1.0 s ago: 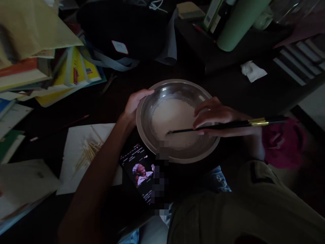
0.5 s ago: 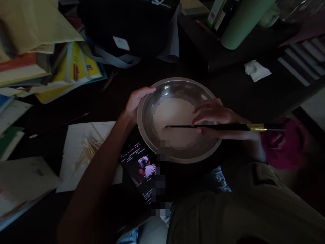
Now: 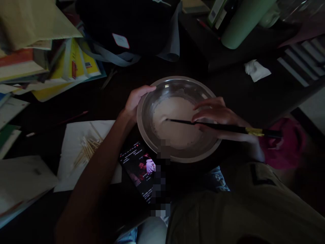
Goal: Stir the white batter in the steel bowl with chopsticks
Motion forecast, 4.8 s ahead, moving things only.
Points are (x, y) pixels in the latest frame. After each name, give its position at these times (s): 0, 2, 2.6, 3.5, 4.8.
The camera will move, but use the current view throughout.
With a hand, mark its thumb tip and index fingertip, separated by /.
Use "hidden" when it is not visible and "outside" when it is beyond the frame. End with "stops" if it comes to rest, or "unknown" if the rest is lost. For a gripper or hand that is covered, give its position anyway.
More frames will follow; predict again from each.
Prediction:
black chopsticks with gold bands: (221, 127) (249, 122) (230, 131) (235, 133) (249, 128)
right hand: (199, 125)/(195, 123) (212, 123)/(208, 123) (203, 134)/(198, 131) (208, 135)/(203, 134) (211, 134)/(205, 132)

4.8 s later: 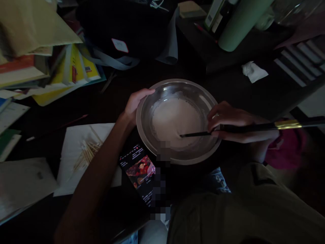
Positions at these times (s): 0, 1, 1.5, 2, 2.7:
black chopsticks with gold bands: (246, 129) (235, 133) (225, 136) (225, 133) (249, 130)
right hand: (210, 135)/(204, 133) (207, 137)/(201, 134) (203, 136)/(197, 132) (203, 132)/(196, 128) (213, 134)/(207, 131)

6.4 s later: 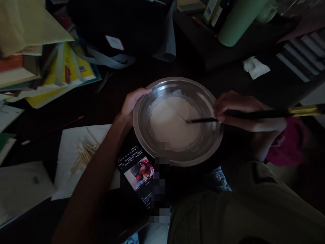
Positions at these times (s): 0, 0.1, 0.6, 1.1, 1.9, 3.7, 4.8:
black chopsticks with gold bands: (252, 115) (242, 128) (233, 132) (232, 133) (257, 119) (245, 122) (257, 118)
right hand: (213, 122)/(212, 123) (211, 135)/(206, 134) (205, 138)/(199, 136) (203, 137)/(199, 135) (214, 124)/(211, 124) (215, 121)/(210, 119) (217, 120)/(214, 122)

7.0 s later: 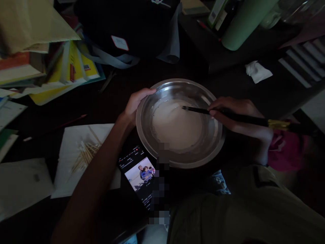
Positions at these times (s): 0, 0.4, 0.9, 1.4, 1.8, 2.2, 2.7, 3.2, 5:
black chopsticks with gold bands: (242, 119) (233, 128) (235, 123) (239, 124) (240, 124) (234, 132) (234, 133) (233, 131) (234, 127)
right hand: (211, 114)/(207, 113) (204, 126)/(200, 122) (207, 121)/(202, 118) (210, 120)/(205, 118) (208, 123)/(204, 122) (207, 136)/(202, 133) (208, 135)/(201, 132) (206, 132)/(200, 130) (206, 127)/(202, 124)

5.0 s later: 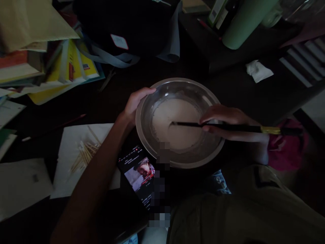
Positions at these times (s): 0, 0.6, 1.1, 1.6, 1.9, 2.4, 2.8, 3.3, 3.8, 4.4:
black chopsticks with gold bands: (235, 127) (241, 121) (249, 116) (252, 113) (237, 121) (235, 121) (231, 125) (238, 138) (229, 131) (208, 93)
right hand: (207, 127)/(203, 124) (210, 121)/(206, 119) (214, 118)/(211, 116) (215, 117)/(213, 115) (209, 125)/(203, 119) (204, 124)/(200, 120) (203, 132)/(196, 128) (206, 139)/(200, 135) (204, 138)/(198, 134) (191, 108)/(186, 108)

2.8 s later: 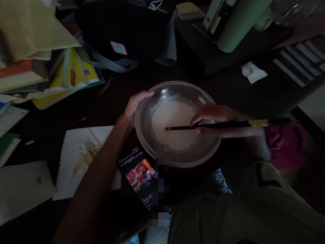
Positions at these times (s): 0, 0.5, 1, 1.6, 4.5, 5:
black chopsticks with gold bands: (225, 125) (232, 137) (224, 131) (204, 95) (213, 119) (222, 121)
right hand: (199, 132)/(193, 129) (203, 139)/(197, 135) (201, 138)/(195, 134) (188, 110)/(183, 110) (201, 129)/(194, 125) (208, 131)/(199, 126)

